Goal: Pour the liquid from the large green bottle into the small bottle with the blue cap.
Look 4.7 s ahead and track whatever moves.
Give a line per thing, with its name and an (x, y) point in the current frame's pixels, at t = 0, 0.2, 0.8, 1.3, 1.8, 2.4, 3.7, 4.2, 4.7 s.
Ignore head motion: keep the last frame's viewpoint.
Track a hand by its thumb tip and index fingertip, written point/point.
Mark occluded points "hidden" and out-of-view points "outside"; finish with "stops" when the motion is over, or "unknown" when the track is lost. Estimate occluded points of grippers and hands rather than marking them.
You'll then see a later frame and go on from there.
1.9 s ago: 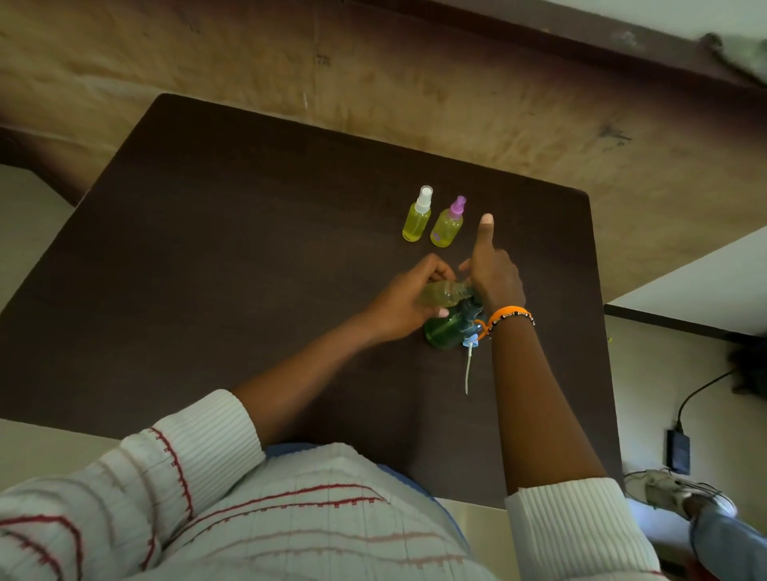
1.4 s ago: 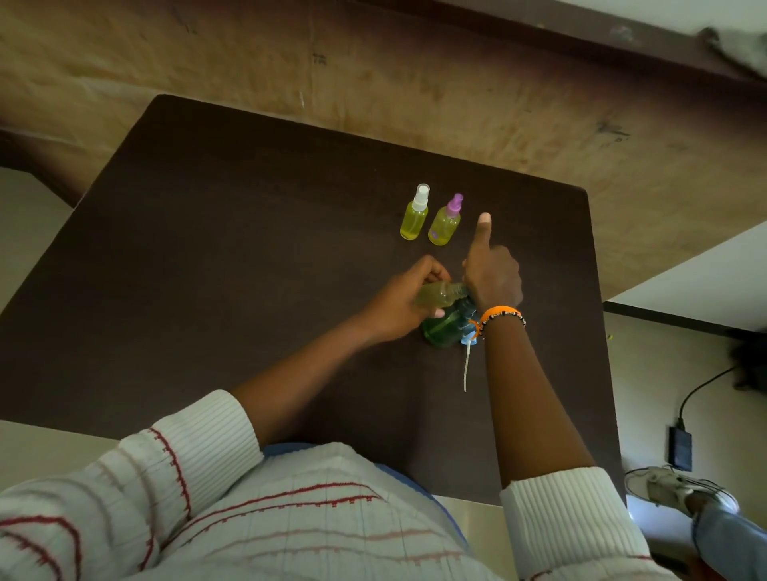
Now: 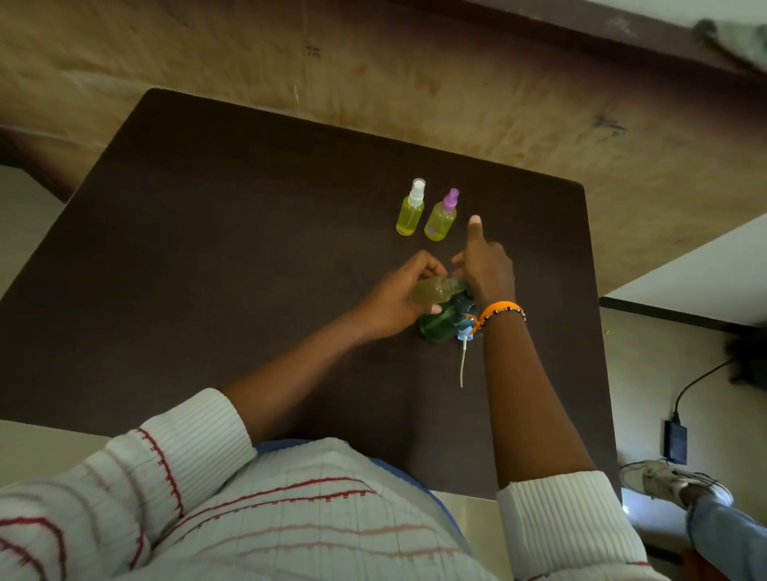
right hand: (476, 213)/(456, 253) (473, 211)/(460, 252) (470, 209)/(456, 252) (474, 208)/(455, 249) (479, 213)/(469, 244) (482, 214)/(467, 250) (491, 211)/(467, 247) (483, 211)/(458, 251) (485, 213)/(457, 253)

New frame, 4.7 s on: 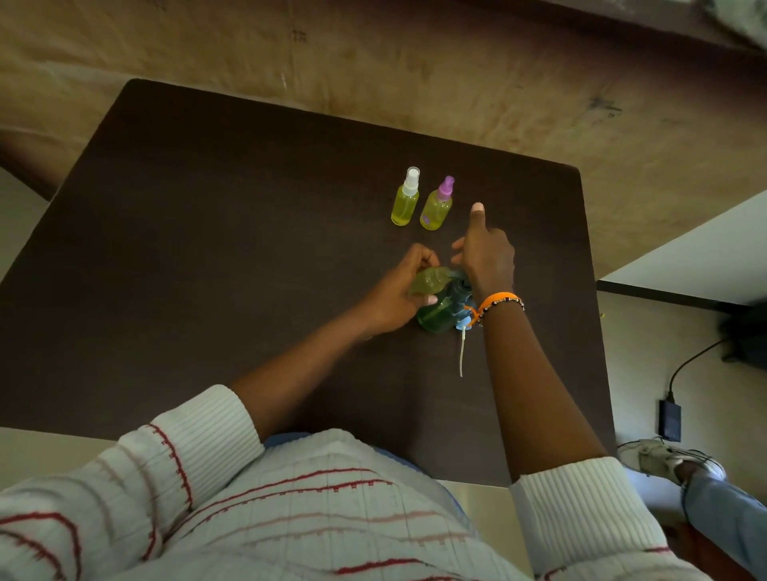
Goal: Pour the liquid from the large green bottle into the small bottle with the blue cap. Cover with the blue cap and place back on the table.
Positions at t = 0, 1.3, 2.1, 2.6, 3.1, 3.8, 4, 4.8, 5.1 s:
small clear bottle of yellow liquid: (430, 281) (425, 269) (420, 264) (422, 260) (420, 254) (415, 223) (419, 226) (421, 220) (426, 224)
blue spray cap with tube: (464, 323) (502, 267) (507, 181) (450, 220) (449, 225) (441, 176) (449, 179) (448, 173) (457, 178)
left hand: (434, 299)/(434, 271) (429, 279)/(435, 253) (425, 272)/(433, 244) (428, 262)/(433, 232) (428, 259)/(436, 227) (430, 226)/(431, 186) (431, 230)/(432, 190) (435, 223)/(439, 179) (444, 225)/(447, 185)
right hand: (481, 200)/(453, 242) (498, 272)/(492, 271) (501, 185)/(505, 166) (446, 225)/(440, 207) (432, 230)/(441, 217) (438, 210)/(450, 151) (427, 206)/(453, 158) (435, 201)/(462, 140) (439, 197)/(470, 135)

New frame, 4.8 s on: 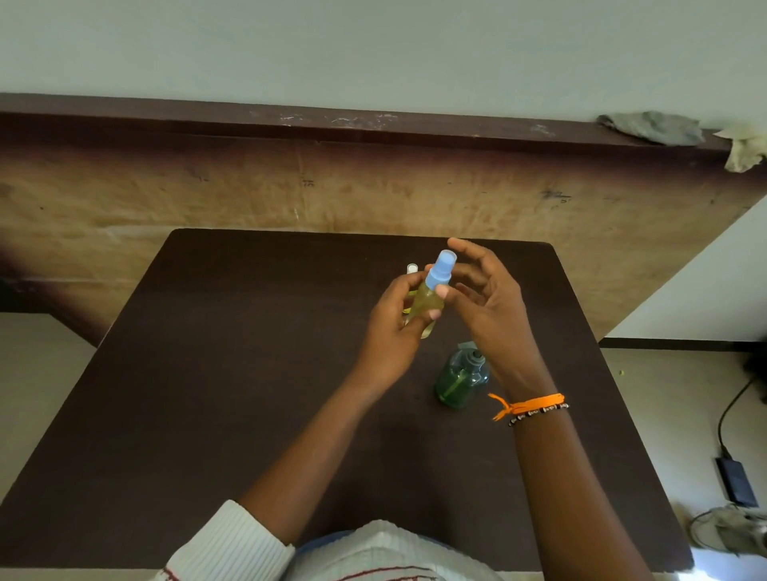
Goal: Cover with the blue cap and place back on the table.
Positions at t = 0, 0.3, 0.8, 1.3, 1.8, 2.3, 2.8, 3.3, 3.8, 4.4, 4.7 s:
small clear bottle of yellow liquid: (427, 307) (431, 309) (432, 311) (438, 316) (436, 320) (397, 317) (368, 300) stops
blue spray cap with tube: (441, 270) (449, 272) (449, 273) (451, 272) (445, 271) (390, 281) (372, 278) stops
left hand: (438, 307)/(435, 274) (445, 307)/(442, 277) (443, 310)/(440, 276) (446, 314)/(445, 278) (444, 317)/(446, 284) (391, 320)/(389, 297) (351, 324)/(349, 310) (345, 322)/(348, 311) (344, 314)/(353, 310) (413, 350)/(420, 346) (421, 361)/(429, 358)
right hand: (435, 290)/(447, 244) (437, 287)/(452, 239) (443, 289)/(455, 244) (445, 289)/(447, 249) (434, 288)/(433, 256) (386, 294)/(387, 275) (378, 291)/(374, 280) (379, 282)/(374, 272) (383, 283)/(387, 256) (521, 364)/(517, 337) (453, 403)/(481, 356)

